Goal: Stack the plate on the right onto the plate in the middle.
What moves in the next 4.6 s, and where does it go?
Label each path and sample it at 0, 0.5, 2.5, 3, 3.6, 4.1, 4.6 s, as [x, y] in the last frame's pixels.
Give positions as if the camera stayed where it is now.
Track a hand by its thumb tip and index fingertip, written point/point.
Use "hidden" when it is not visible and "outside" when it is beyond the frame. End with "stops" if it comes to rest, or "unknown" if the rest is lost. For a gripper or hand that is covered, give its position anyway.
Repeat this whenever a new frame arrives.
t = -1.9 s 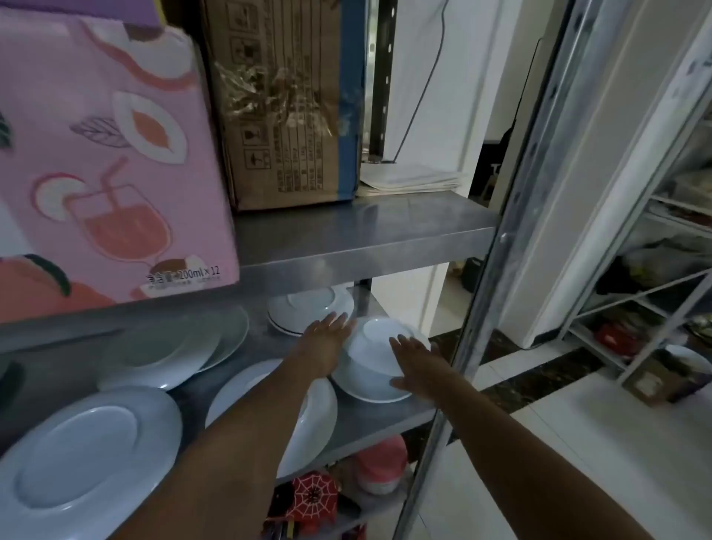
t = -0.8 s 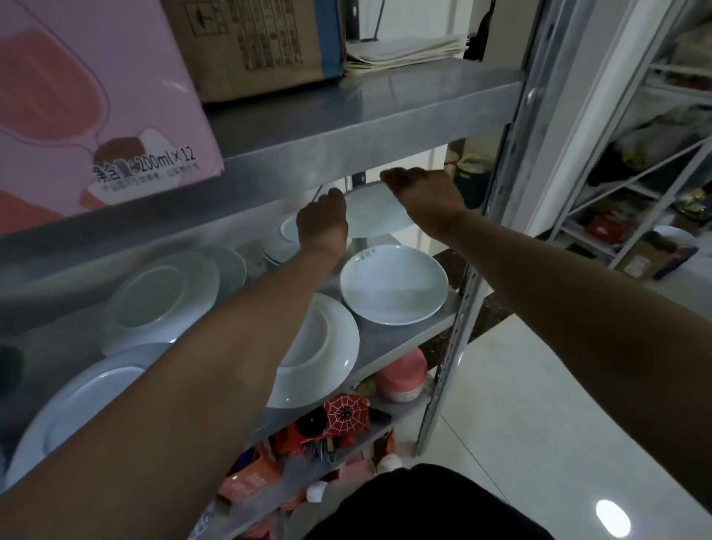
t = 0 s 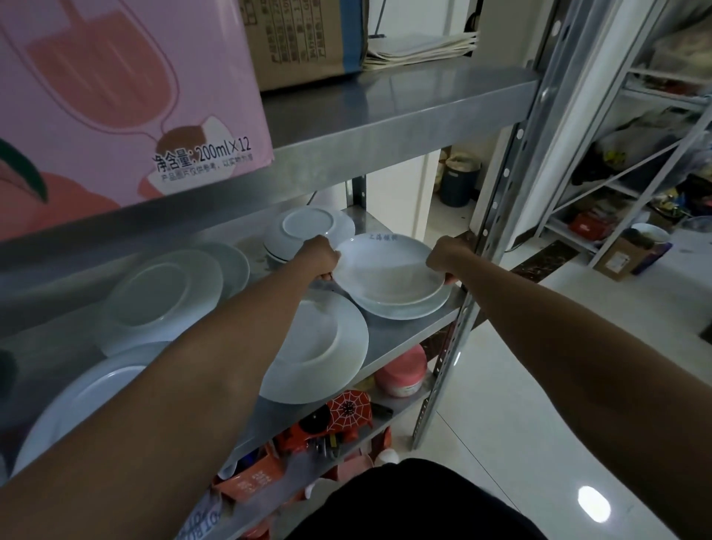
white ceramic plate: [388, 268] [390, 278] [336, 281] stops
white ceramic plate: [308, 229] [308, 229] [317, 213] [394, 262] [394, 281] [388, 287] [388, 287]
white ceramic plate: [276, 261] [276, 261] [276, 261] [276, 261] [276, 261] [276, 261] [287, 230]
left hand: [336, 254]/[331, 267] [349, 243]/[335, 273] unknown
right hand: [433, 266]/[437, 268] [431, 270]/[439, 264] [350, 196]/[368, 201] [438, 271]/[444, 272] [439, 273]/[446, 270] [354, 233]/[374, 221] [325, 242]/[350, 229]

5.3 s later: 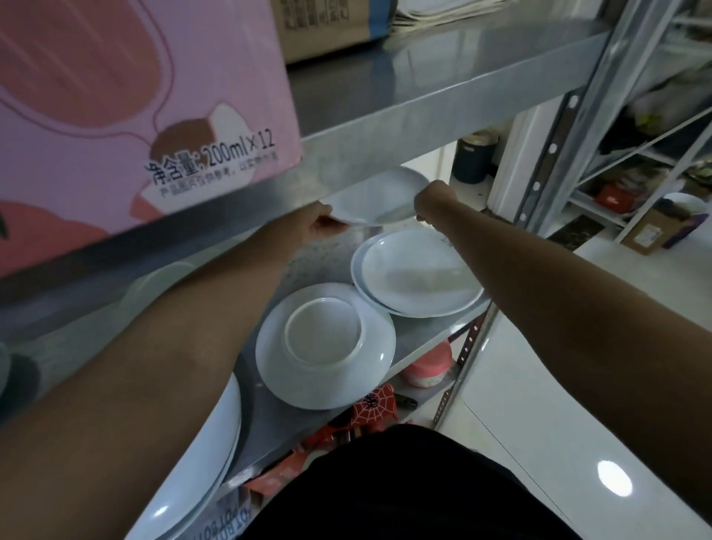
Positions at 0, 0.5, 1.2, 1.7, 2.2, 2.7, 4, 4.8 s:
white ceramic plate: [375, 196] [433, 249] [457, 299] [457, 299] [457, 299] [457, 299] [457, 299] hidden
white ceramic plate: [325, 342] [325, 342] [325, 342] [325, 342] [328, 346] [304, 312] [411, 252] [417, 261]
left hand: [333, 211]/[342, 208] [371, 251]/[368, 265] [298, 266]/[282, 259] [274, 375]/[287, 322] [269, 386]/[284, 329] [228, 331]/[226, 309] [354, 243]/[345, 257] [290, 292]/[285, 287]
right hand: [420, 212]/[421, 215] [469, 264]/[473, 262] [427, 237]/[436, 241] [381, 342]/[352, 312] [390, 352]/[348, 315] [364, 329]/[366, 301] [477, 250]/[473, 264] [462, 256]/[464, 265]

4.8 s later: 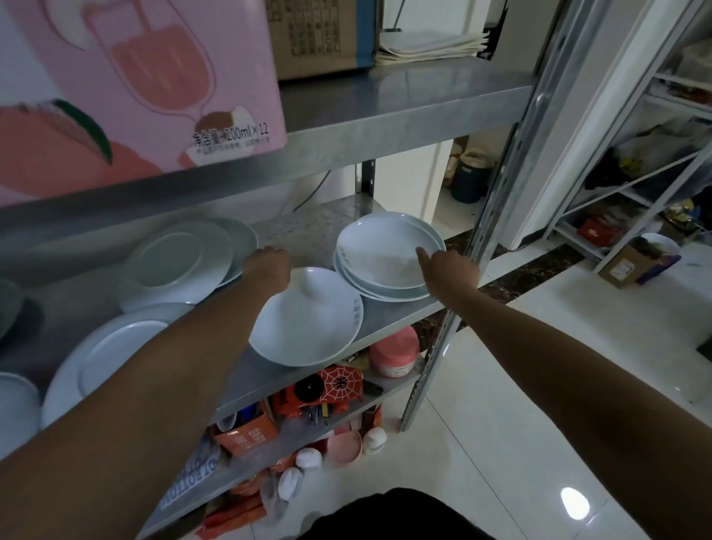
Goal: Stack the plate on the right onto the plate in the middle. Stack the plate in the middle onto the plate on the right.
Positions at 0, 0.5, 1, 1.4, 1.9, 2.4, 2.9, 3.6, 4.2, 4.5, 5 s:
white ceramic plate: [306, 316] [305, 320] [284, 302] [354, 253] [386, 251] [368, 247] stops
white ceramic plate: [176, 263] [176, 263] [176, 263] [176, 263] [176, 263] [176, 263] [176, 263] [176, 263] [175, 267] [184, 258] [183, 246]
left hand: [277, 267]/[274, 263] [250, 309]/[249, 302] [216, 285]/[210, 282] [291, 232]/[284, 238] [335, 235]/[325, 242] [273, 244]/[262, 247] [108, 322]/[80, 282] [156, 287]/[106, 270] [184, 297]/[144, 270] [193, 304]/[163, 263] [156, 287]/[143, 251]
right hand: [426, 252]/[429, 261] [347, 332]/[348, 354] [334, 312]/[328, 320] [404, 246]/[406, 281] [429, 252]/[435, 278] [394, 241]/[420, 236] [206, 295]/[210, 249] [226, 280]/[196, 244] [241, 287]/[215, 264] [253, 283]/[229, 260] [203, 224]/[186, 221]

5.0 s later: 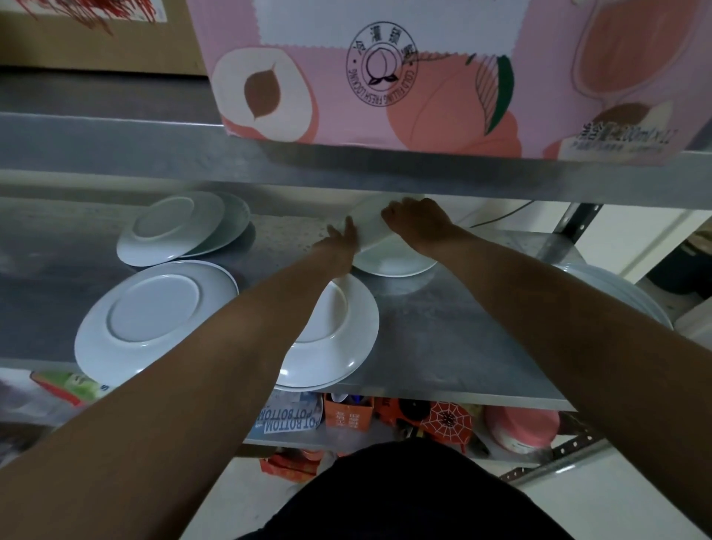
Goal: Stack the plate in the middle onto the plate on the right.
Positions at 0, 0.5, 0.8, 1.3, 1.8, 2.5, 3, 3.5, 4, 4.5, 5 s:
white ceramic plate: [378, 225] [388, 207] [411, 214] [442, 280] [455, 332] [453, 354] stops
white ceramic plate: [396, 261] [396, 261] [396, 261] [396, 261] [396, 261] [396, 261] [390, 242] [396, 237] [416, 240] [410, 315] [419, 358]
left hand: [344, 251]/[346, 217] [344, 208]/[350, 196] [350, 187]/[355, 195] [363, 275]/[369, 277] [397, 322]/[396, 312] [346, 250]/[340, 219] [349, 247]/[323, 231] [351, 253]/[342, 249] [363, 242]/[360, 246] [372, 289]/[364, 290] [387, 319]/[366, 304]
right hand: [408, 212]/[393, 204] [414, 182]/[413, 192] [475, 166]/[478, 162] [519, 297]/[526, 309] [537, 368]/[524, 376] [461, 272]/[469, 286] [437, 256]/[446, 256] [433, 252]/[438, 253] [464, 263]/[468, 262] [488, 326]/[484, 332] [509, 362]/[502, 373]

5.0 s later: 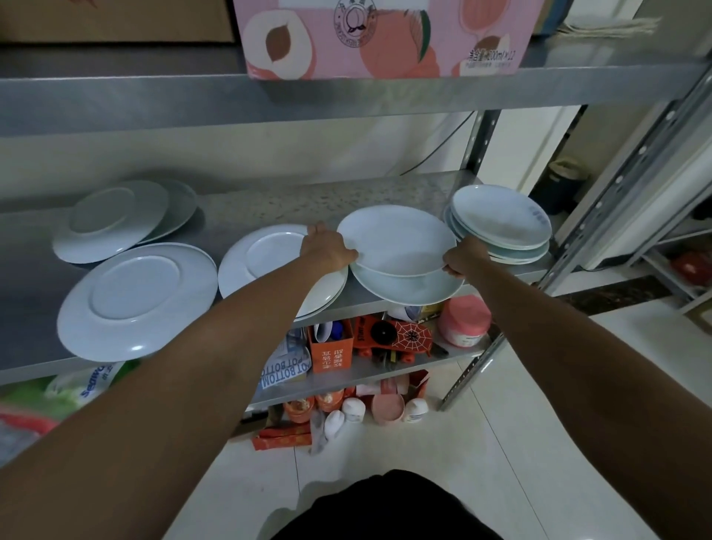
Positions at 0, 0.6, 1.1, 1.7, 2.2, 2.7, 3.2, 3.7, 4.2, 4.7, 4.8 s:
white ceramic plate: [397, 241] [428, 266] [428, 266] [428, 266] [428, 266] [428, 266] [428, 266] [428, 266] hidden hidden hidden
white ceramic plate: [278, 265] [278, 265] [278, 265] [271, 275] [283, 207] [390, 201] [399, 227] [396, 233] [410, 254] stops
white ceramic plate: hidden hidden hidden [312, 267] [312, 267] [312, 267] [312, 267] [312, 267] [297, 263] [289, 272] [290, 271]
left hand: [355, 249]/[333, 245] [265, 225]/[239, 187] [229, 318]/[247, 265] [218, 301]/[235, 250] [204, 242]/[210, 210] [325, 208]/[328, 201] [348, 236]/[336, 238] [349, 235]/[332, 230] [242, 267]/[231, 254] [233, 280]/[210, 269] [232, 280]/[209, 269]
right hand: [450, 260]/[447, 267] [341, 217]/[340, 183] [307, 324]/[279, 264] [298, 308]/[269, 261] [348, 227]/[341, 215] [436, 229]/[441, 235] [445, 233]/[454, 232] [445, 230]/[447, 230] [340, 238]/[346, 250] [327, 289]/[335, 293] [330, 291]/[333, 294]

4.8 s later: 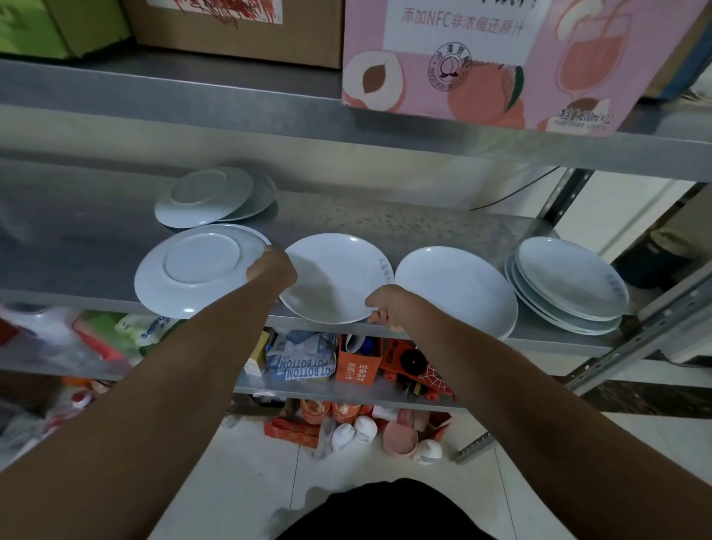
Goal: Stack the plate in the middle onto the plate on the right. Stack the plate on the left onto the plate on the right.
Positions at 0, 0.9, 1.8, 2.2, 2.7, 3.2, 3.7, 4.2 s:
white ceramic plate: [336, 278] [368, 233] [464, 279] [455, 297] stops
white ceramic plate: [200, 267] [200, 267] [200, 267] [200, 267] [200, 267] [200, 267] [195, 266] [215, 222]
left hand: [285, 272]/[269, 257] [321, 242]/[317, 236] [414, 291]/[403, 285] [388, 264]/[369, 241] [200, 314]/[175, 254] [137, 320]/[144, 257] [123, 282]/[140, 245] [130, 258]/[137, 229]
right hand: [369, 306]/[372, 310] [406, 257]/[409, 261] [509, 307]/[509, 309] [504, 270]/[512, 277] [322, 269]/[333, 239] [223, 310]/[216, 260] [222, 303]/[206, 260] [264, 251]/[250, 214]

